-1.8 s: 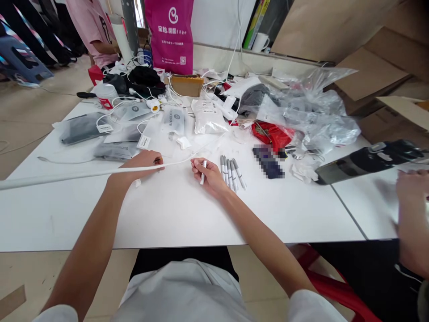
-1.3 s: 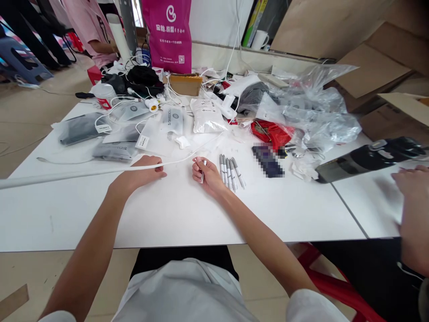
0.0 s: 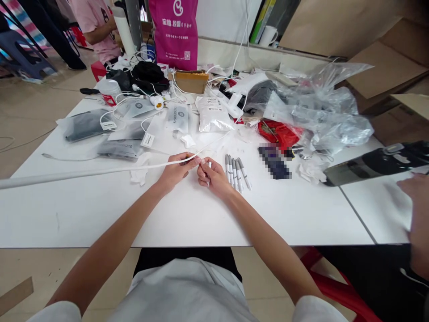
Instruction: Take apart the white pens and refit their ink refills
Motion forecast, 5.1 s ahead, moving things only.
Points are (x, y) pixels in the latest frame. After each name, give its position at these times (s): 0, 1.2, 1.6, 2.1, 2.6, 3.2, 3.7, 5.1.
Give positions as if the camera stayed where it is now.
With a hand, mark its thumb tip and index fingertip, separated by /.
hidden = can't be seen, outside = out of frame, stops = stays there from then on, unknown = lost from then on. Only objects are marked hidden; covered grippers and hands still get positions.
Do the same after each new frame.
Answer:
white pen with grey grip: (207, 172) (211, 166) (213, 166) (209, 163) (209, 163) (206, 165) (194, 160) (209, 155)
left hand: (204, 160)/(199, 163) (202, 161)/(200, 160) (203, 162)/(202, 161) (204, 163)/(203, 160) (201, 160)/(199, 155) (201, 158)/(197, 159) (201, 159)/(199, 154) (199, 155)/(196, 158)
right hand: (201, 161)/(202, 167) (200, 162)/(199, 167) (200, 162)/(198, 164) (202, 161)/(201, 161) (203, 162)/(201, 162) (197, 163)/(199, 164) (201, 159)/(200, 161) (215, 151)/(217, 156)

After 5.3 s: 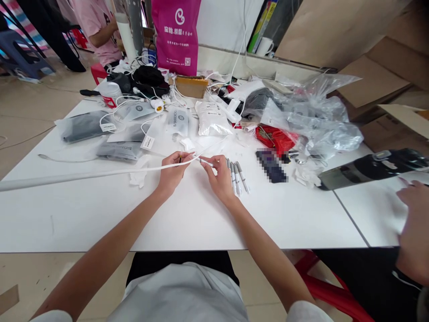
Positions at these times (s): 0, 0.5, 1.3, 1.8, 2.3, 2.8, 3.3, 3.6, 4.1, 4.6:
white pen with grey grip: (204, 162) (207, 164) (202, 167) (202, 166) (201, 158) (201, 162) (202, 160) (200, 163) (196, 166) (197, 168)
left hand: (197, 155)/(193, 158) (195, 155)/(190, 159) (201, 165)/(202, 166) (201, 166)/(201, 165) (194, 156)/(191, 159) (198, 161)/(193, 162) (194, 160)/(196, 162) (194, 163)/(197, 163) (193, 168)/(196, 164) (193, 169)/(196, 169)
right hand: (203, 162)/(209, 163) (205, 164)/(203, 162) (203, 166)/(204, 166) (203, 166)/(204, 165) (209, 162)/(207, 160) (208, 165)/(203, 163) (209, 163)/(206, 161) (208, 165)/(204, 163) (205, 168)/(199, 166) (202, 170)/(200, 170)

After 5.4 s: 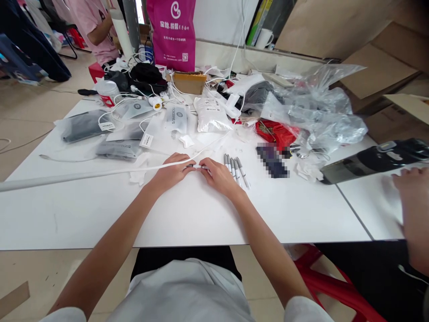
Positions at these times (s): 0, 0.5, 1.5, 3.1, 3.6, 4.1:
white pen with grey grip: (197, 166) (197, 167) (217, 155) (227, 160) stops
right hand: (200, 168)/(199, 168) (201, 167)/(200, 172) (214, 153)/(213, 157) (250, 141)/(238, 161) (250, 142)/(238, 162) (259, 141)/(239, 161)

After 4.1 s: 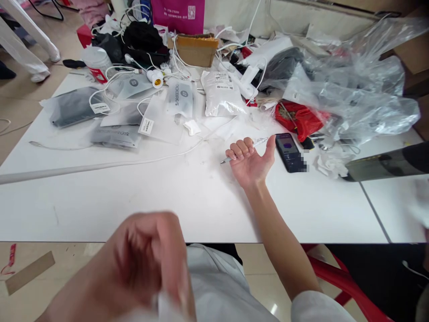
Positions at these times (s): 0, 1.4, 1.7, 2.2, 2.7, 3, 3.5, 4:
white pen with grey grip: (243, 151) (279, 145) (275, 159) (258, 175) (251, 183) (251, 190) stops
white pen with grey grip: (245, 165) (245, 165) (245, 165) (248, 170) (242, 183) (238, 187) (236, 185) (235, 184)
white pen with grey grip: (245, 165) (245, 165) (245, 165) (248, 173) (242, 183) (241, 188) (238, 186) (238, 186)
white pen with grey grip: (248, 168) (248, 168) (248, 168) (251, 174) (244, 183) (243, 189) stops
white pen with grey grip: (251, 169) (251, 169) (251, 169) (253, 174) (246, 183) (246, 189) stops
white pen with grey grip: (258, 167) (258, 167) (258, 167) (256, 175) (250, 184) (249, 190) stops
left hand: (168, 254)/(173, 236) (215, 164)/(218, 162) (222, 172)/(227, 167) (253, 199)/(260, 159) (250, 210)/(254, 176) (251, 221)/(255, 182) (251, 217)/(255, 184) (251, 221)/(254, 184)
right hand: (284, 132)/(255, 155) (325, 133)/(293, 148) (272, 163)/(268, 157) (252, 183)/(256, 161) (249, 202)/(254, 178) (250, 213)/(255, 187) (251, 211)/(253, 192) (251, 212)/(253, 192)

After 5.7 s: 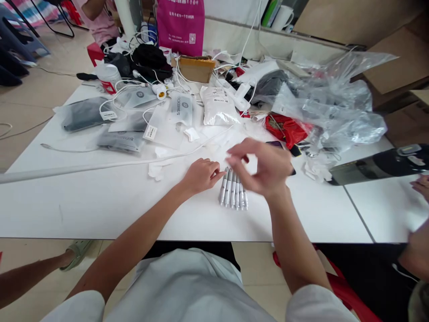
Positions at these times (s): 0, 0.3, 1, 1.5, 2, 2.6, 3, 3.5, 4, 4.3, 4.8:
white pen with grey grip: (223, 186) (223, 186) (222, 181) (221, 162) (220, 153) (230, 147) (220, 152) (213, 154) (215, 153) (215, 154) (210, 158)
left hand: (224, 173)/(217, 176) (224, 175)/(215, 179) (221, 185)/(216, 184) (223, 162)/(219, 163) (222, 158)/(217, 150) (220, 154)/(217, 143) (210, 158)/(211, 156) (203, 147)/(198, 161) (204, 151)/(201, 158) (205, 151)/(201, 159) (207, 158)/(208, 159)
right hand: (227, 162)/(229, 161) (255, 136)/(259, 153) (247, 138)/(256, 154) (248, 138)/(257, 154) (232, 155)/(228, 151) (242, 149)/(239, 145) (234, 154)/(230, 150) (224, 158)/(221, 156) (225, 158)/(222, 156) (225, 158)/(221, 155) (220, 161)/(214, 157)

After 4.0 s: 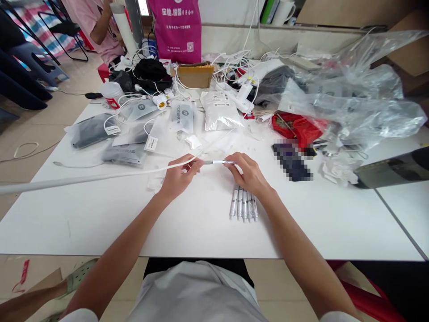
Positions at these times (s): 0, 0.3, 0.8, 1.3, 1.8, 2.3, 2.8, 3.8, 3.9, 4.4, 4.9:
white pen with grey grip: (216, 162) (216, 163) (211, 166) (212, 164) (213, 162) (210, 164) (211, 162) (209, 170) (210, 168) (212, 162) (214, 163)
left hand: (204, 161)/(201, 167) (204, 161)/(202, 168) (208, 168)/(209, 168) (204, 166)/(208, 164) (202, 164)/(208, 160) (206, 168)/(208, 166) (203, 166)/(203, 166) (209, 172)/(209, 171) (208, 170)/(208, 169) (208, 168)/(205, 166) (211, 169)/(208, 165)
right hand: (227, 166)/(224, 164) (228, 167)/(223, 163) (222, 169)/(216, 165) (227, 163)/(223, 163) (230, 162)/(226, 161) (225, 164)/(223, 164) (229, 162)/(227, 161) (216, 171)/(212, 170) (215, 172)/(214, 168) (224, 162)/(230, 153) (225, 161)/(228, 155)

